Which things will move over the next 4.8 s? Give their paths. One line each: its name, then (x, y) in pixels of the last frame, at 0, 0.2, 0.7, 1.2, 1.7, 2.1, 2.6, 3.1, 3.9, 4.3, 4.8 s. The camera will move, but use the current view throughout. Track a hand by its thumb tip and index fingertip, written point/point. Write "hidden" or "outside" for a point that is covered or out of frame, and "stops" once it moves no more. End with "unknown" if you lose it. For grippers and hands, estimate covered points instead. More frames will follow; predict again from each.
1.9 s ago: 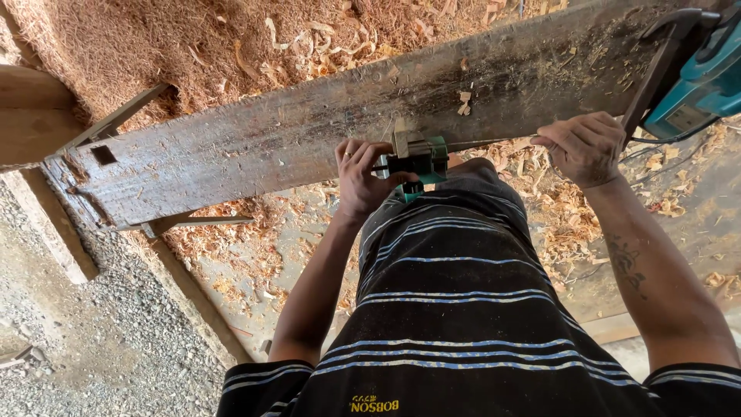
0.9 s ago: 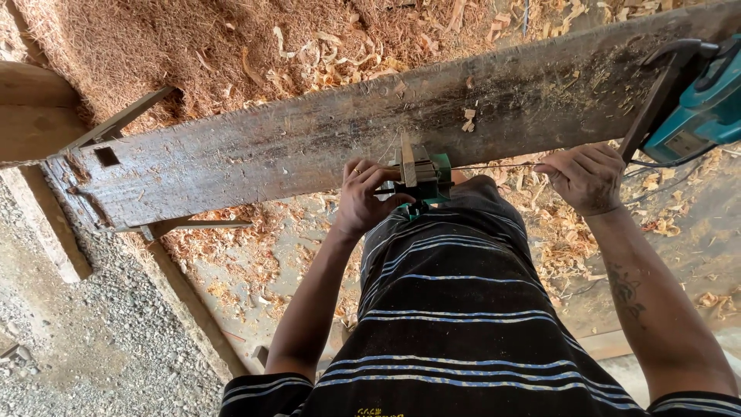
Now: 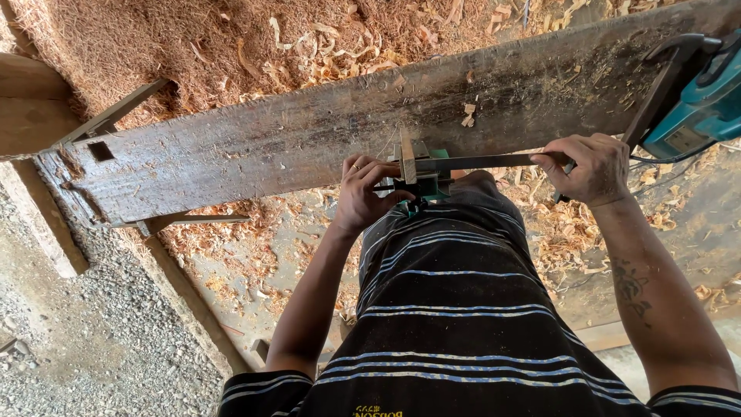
metal combination square with black handle: (521, 160) (522, 161) (522, 162) (522, 161) (519, 160) (520, 161) (521, 161) (519, 153) (452, 119) stops
left hand: (413, 199)/(398, 174) (413, 200)/(398, 175) (413, 200)/(398, 175) (414, 199)/(398, 175) (415, 201)/(398, 176) (414, 201)/(398, 176) (418, 203)/(403, 174) (420, 201)/(421, 186) (420, 200)/(415, 187) (422, 199)/(411, 187) (422, 201)/(408, 189)
right hand: (533, 155)/(551, 154) (533, 156)/(551, 155) (535, 161)/(550, 157) (535, 158)/(550, 153) (535, 158)/(553, 152) (535, 159)/(553, 153) (536, 158)/(554, 152) (533, 153)/(550, 150) (463, 145)/(460, 147) (445, 184)/(444, 176) (445, 182)/(444, 177)

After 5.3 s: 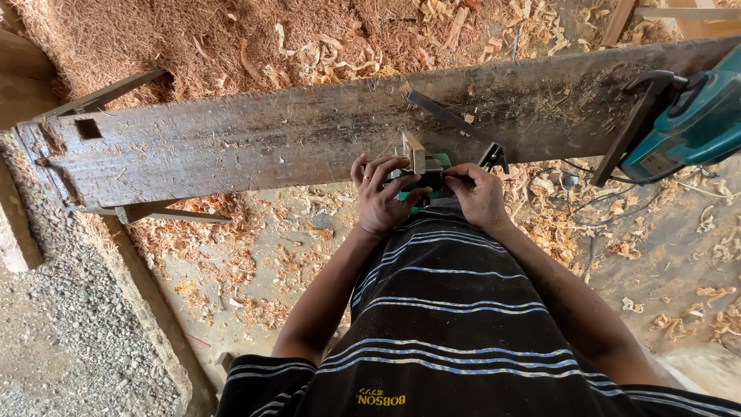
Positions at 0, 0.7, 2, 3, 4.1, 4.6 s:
metal combination square with black handle: (461, 124) (461, 124) (461, 124) (514, 137) (516, 171) (516, 171)
left hand: (429, 190)/(416, 178) (428, 189)/(417, 178) (428, 192)/(423, 178) (425, 192)/(406, 163) stops
right hand: (448, 179)/(446, 175) (448, 179)/(446, 173) (449, 181)/(446, 173) (527, 143)/(531, 134) (529, 172)/(539, 167) (530, 172)/(540, 167)

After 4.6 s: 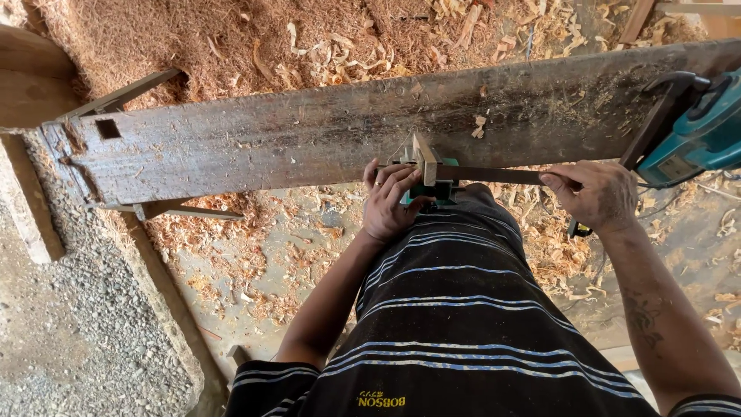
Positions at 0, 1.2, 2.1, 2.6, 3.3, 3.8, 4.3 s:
green electric planer with wooden fence: (430, 181) (430, 181) (432, 179) (431, 181) (427, 194) (427, 188) (429, 199)
metal combination square with black handle: (527, 177) (527, 176) (529, 165) (502, 127) (470, 104) stops
left hand: (433, 198)/(418, 170) (430, 197)/(421, 170) (439, 202)/(425, 188) (435, 199)/(426, 188) (429, 213)/(410, 171) (438, 206)/(416, 167) (439, 206)/(420, 167)
right hand: (541, 179)/(551, 173) (543, 176)/(554, 172) (541, 170)/(552, 167) (508, 147)/(518, 142) (455, 191)/(454, 181) (455, 193)/(438, 187) (444, 202)/(440, 189)

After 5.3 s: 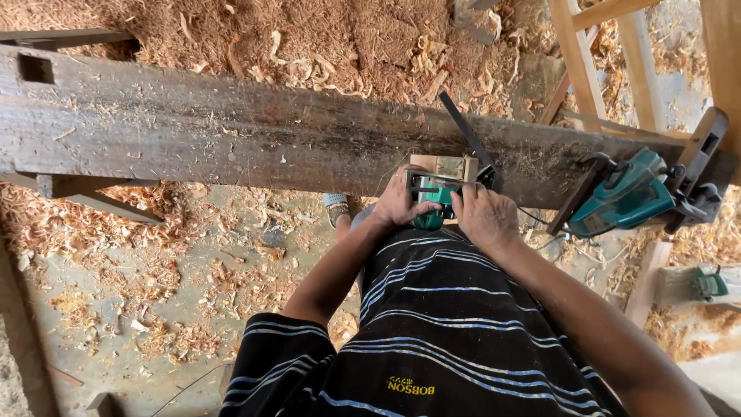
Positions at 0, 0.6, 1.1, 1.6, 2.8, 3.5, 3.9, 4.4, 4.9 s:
green electric planer with wooden fence: (438, 191) (436, 192) (433, 194) (433, 187) (415, 171) (435, 168) (433, 166) (429, 153) (429, 145)
metal combination square with black handle: (470, 136) (470, 136) (470, 136) (470, 136) (450, 139) (514, 141) (506, 142) (504, 149) (506, 158)
left hand: (439, 209)/(425, 173) (439, 207)/(422, 168) (437, 213)/(425, 176) (438, 208)/(425, 172) (410, 166)/(375, 145) (430, 167)/(401, 154) (426, 156)/(399, 147) (427, 150)/(403, 146) (435, 152)/(412, 146)
right hand: (453, 196)/(470, 195) (457, 191)/(474, 193) (450, 201)/(466, 201) (450, 181)/(460, 189) (464, 161)/(471, 150) (540, 146)/(521, 132) (529, 147)/(510, 134) (528, 156)/(512, 144) (536, 163)/(514, 153)

